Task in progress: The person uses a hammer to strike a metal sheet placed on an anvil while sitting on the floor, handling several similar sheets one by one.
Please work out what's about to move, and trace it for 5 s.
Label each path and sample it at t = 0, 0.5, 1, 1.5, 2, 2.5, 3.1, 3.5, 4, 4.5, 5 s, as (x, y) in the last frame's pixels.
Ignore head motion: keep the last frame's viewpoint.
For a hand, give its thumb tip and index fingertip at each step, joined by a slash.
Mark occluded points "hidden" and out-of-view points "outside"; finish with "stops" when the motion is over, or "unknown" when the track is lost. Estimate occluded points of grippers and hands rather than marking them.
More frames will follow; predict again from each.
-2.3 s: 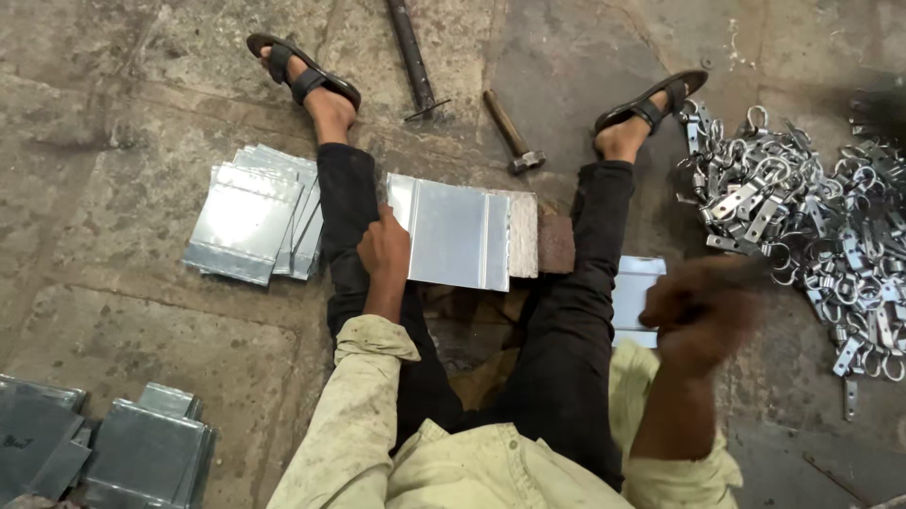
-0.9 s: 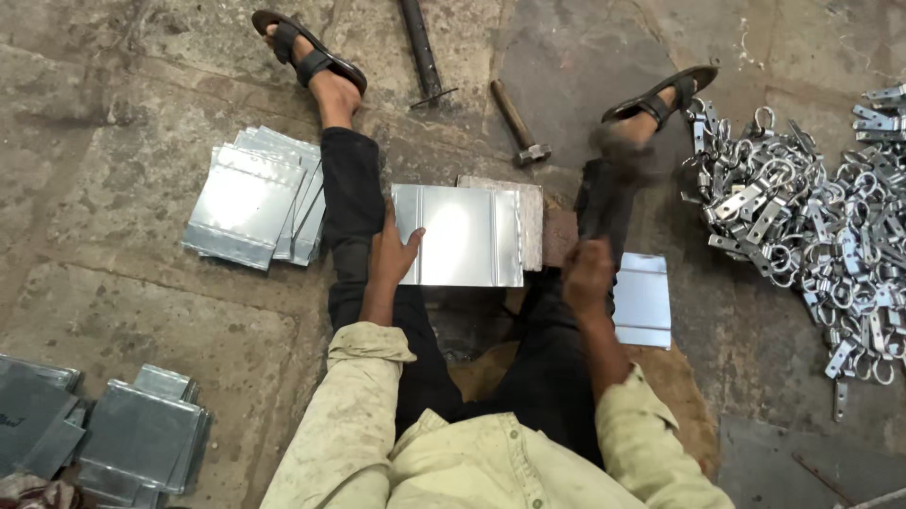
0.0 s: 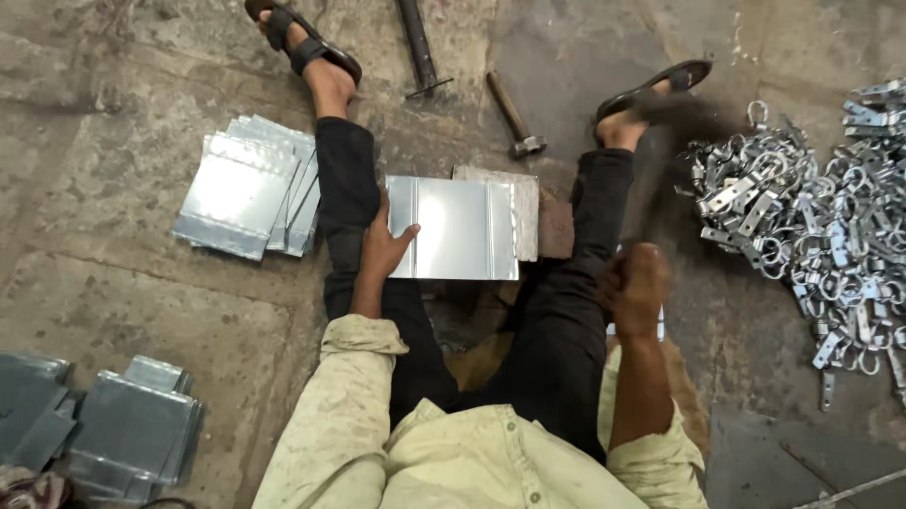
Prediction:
shiny metal sheet with two ridges: (452, 229) (450, 227) (446, 239) (449, 232) (449, 234) (449, 231) (447, 225) (443, 221) (435, 207) (497, 210) (489, 217)
claw hammer with dark handle: (651, 191) (602, 204) (564, 240) (541, 266) (625, 294) (753, 333) (761, 304) (581, 255) (564, 275) (577, 280) (585, 284)
left hand: (419, 228)/(385, 190) (416, 225)/(382, 191) (412, 229)/(377, 194) (413, 232)/(378, 197) (413, 234)/(378, 200) (413, 229)/(379, 196) (410, 225)/(374, 195) (408, 226)/(370, 195) (387, 215)/(374, 208) (452, 214)/(424, 198) (467, 215)/(428, 176)
right hand: (639, 251)/(617, 271) (599, 258)/(583, 272) (576, 268)/(567, 287) (558, 290)/(551, 298) (604, 312)/(586, 313) (662, 328)/(630, 319) (677, 324)/(639, 316) (581, 296)/(571, 309) (565, 298)/(556, 315) (581, 294)/(566, 311) (569, 307)/(570, 319)

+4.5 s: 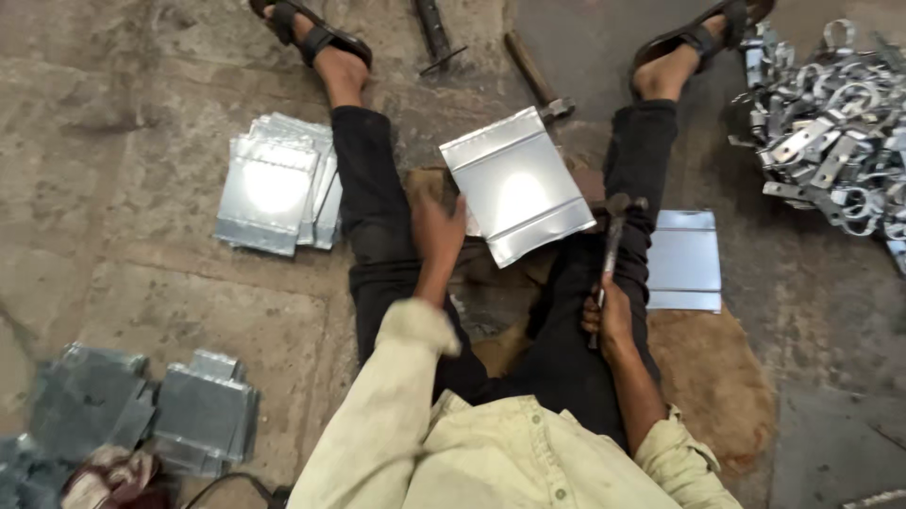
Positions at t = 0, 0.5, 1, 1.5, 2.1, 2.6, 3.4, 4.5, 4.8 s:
shiny metal sheet with two ridges: (517, 187) (513, 191) (495, 192) (486, 192) (488, 195) (490, 195) (489, 200) (492, 208) (494, 211)
claw hammer with dark handle: (610, 257) (620, 261) (632, 244) (595, 257) (894, 443) (893, 273) outside (887, 155) (661, 248)
left hand: (469, 194)/(439, 179) (488, 191)/(447, 152) (450, 206)/(422, 202) (453, 205)/(423, 189) (458, 202)/(426, 187) (458, 205)/(428, 193) (455, 208)/(430, 197) (455, 216)/(427, 202) (459, 220)/(431, 209)
right hand: (614, 272)/(598, 290) (601, 286)/(603, 298) (612, 272)/(615, 284) (597, 294)/(598, 299) (683, 309)/(668, 294) (833, 330)/(765, 304) (806, 317)/(769, 269) (796, 237)/(740, 242) (665, 255)/(651, 259)

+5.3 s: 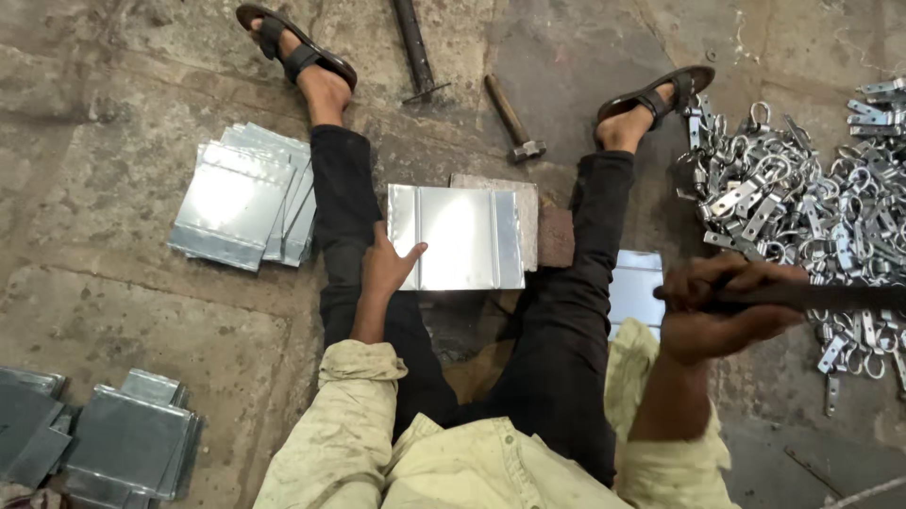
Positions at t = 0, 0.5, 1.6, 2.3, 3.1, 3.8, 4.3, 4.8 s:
shiny metal sheet with two ridges: (456, 238) (455, 238) (453, 236) (453, 228) (451, 229) (445, 224) stops
claw hammer with dark handle: (828, 297) (679, 202) (573, 211) (606, 223) (574, 234) (629, 248) (625, 262) (613, 268)
left hand: (425, 244)/(385, 222) (422, 246)/(386, 231) (420, 242)/(386, 232) (419, 237)/(389, 230) (414, 233)/(386, 225) stops
right hand: (763, 304)/(722, 270) (652, 255)/(638, 261) (579, 246)/(568, 260) (583, 261)/(571, 272) (584, 265)/(575, 284) (600, 293)/(592, 297) (593, 308)/(586, 308) (586, 310)/(575, 325)

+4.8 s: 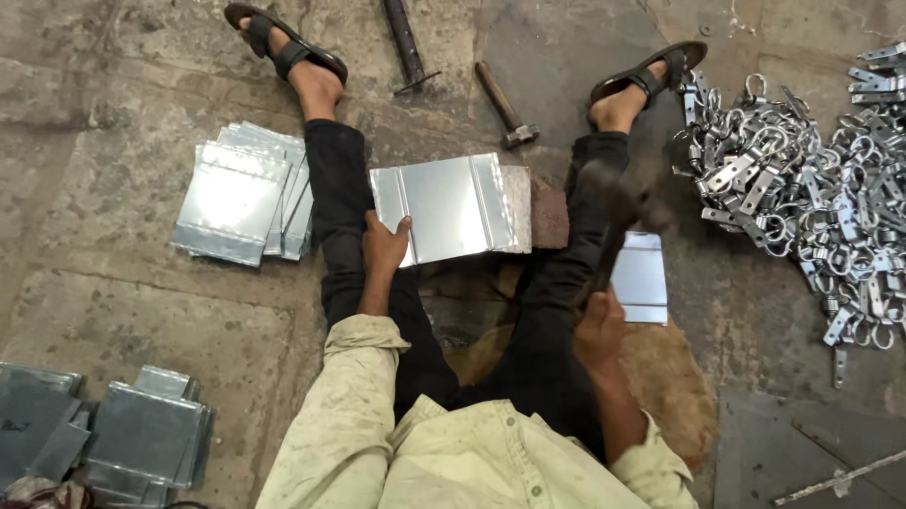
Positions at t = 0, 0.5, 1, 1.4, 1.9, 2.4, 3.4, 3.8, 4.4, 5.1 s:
shiny metal sheet with two ridges: (442, 209) (439, 203) (447, 182) (463, 192) (427, 187) (430, 192) (437, 197) (435, 198) (438, 208) (440, 215)
claw hammer with dark handle: (612, 247) (588, 252) (574, 268) (602, 273) (613, 271) (563, 246) (557, 219) (525, 210) (525, 209) (532, 184)
left hand: (407, 219)/(381, 216) (406, 216)/(380, 217) (404, 214)/(392, 203) (397, 222)/(391, 201) (395, 208)/(366, 198) (411, 201)/(359, 188) (415, 210)/(363, 196) (415, 214)/(362, 199) (419, 218)/(367, 204) (419, 221)/(369, 206)
right hand: (585, 291)/(576, 306) (572, 292)/(569, 294) (582, 298)/(561, 312) (604, 290)/(583, 302) (588, 291)/(585, 289) (561, 265)/(556, 268) (540, 234)/(543, 233) (538, 227)/(541, 228) (534, 218)/(541, 219) (535, 201)/(537, 197)

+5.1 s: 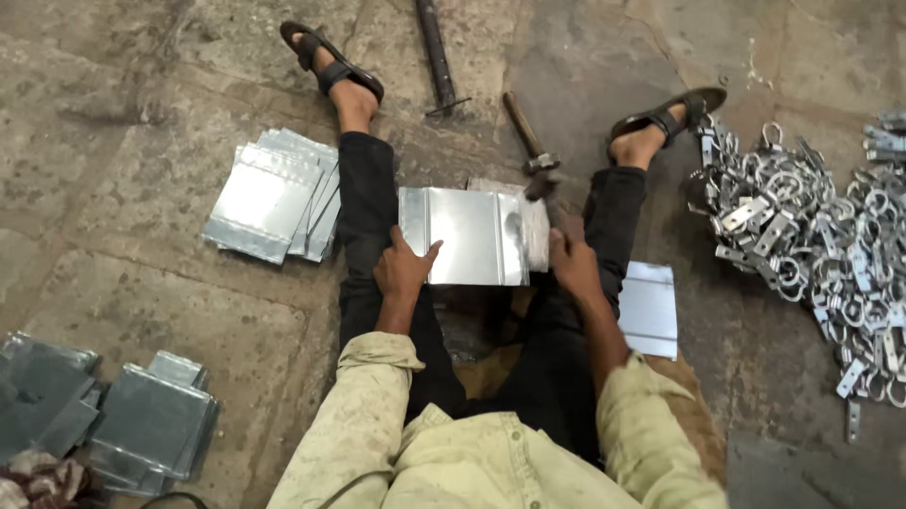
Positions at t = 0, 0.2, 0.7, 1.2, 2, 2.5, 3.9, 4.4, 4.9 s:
shiny metal sheet with two ridges: (462, 236) (465, 234) (467, 235) (463, 215) (481, 204) (483, 205) (483, 211) (483, 217) (480, 225)
claw hammer with dark handle: (553, 213) (544, 229) (559, 223) (563, 228) (555, 300) (887, 503) (842, 387) (795, 249) (573, 246)
left hand: (442, 240)/(395, 222) (443, 245)/(397, 227) (443, 242)/(398, 227) (441, 228)/(398, 221) (458, 207)/(409, 204) (459, 209)/(417, 206) (457, 215)/(415, 212) (455, 221)/(415, 218) (452, 227)/(413, 221)
right hand: (555, 231)/(558, 227) (554, 228)/(559, 219) (548, 238)/(553, 243) (553, 255)/(556, 260) (539, 335)/(543, 340) (756, 378)/(744, 353) (696, 323)/(668, 318) (734, 302)/(692, 300) (580, 292)/(573, 310)

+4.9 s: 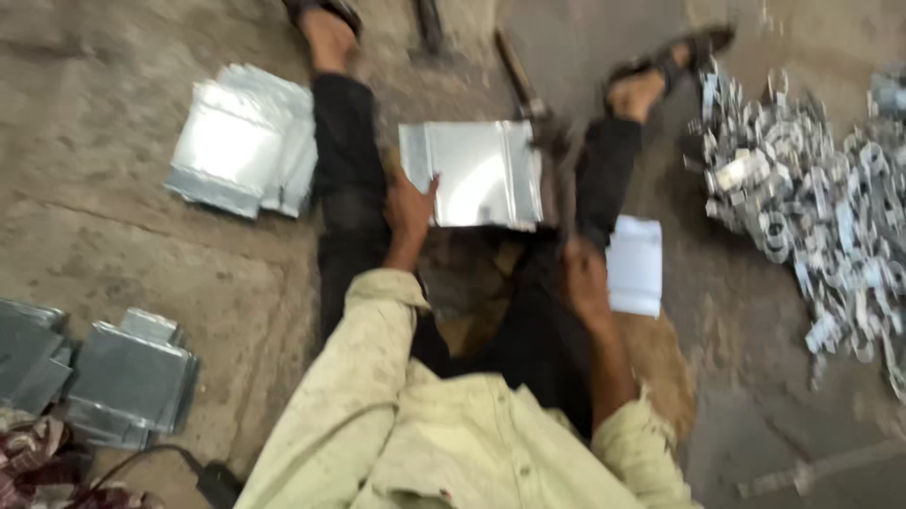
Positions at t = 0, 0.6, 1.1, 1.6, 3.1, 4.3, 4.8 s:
shiny metal sheet with two ridges: (469, 174) (465, 176) (472, 182) (473, 188) (473, 194) (475, 192) (469, 203)
claw hammer with dark handle: (566, 198) (536, 233) (612, 265) (801, 293) (677, 275) (724, 241) (621, 192)
left hand: (439, 176)/(396, 169) (439, 182)/(398, 179) (441, 186)/(399, 182) (443, 191)/(396, 182) (441, 197)/(406, 188) (439, 194)/(399, 175) (435, 200)/(394, 187)
right hand: (571, 246)/(563, 264) (550, 271)/(544, 280) (599, 275)/(583, 269) (711, 292)/(674, 270) (589, 264)/(578, 258) (660, 274)/(634, 259) (605, 259)/(585, 266)

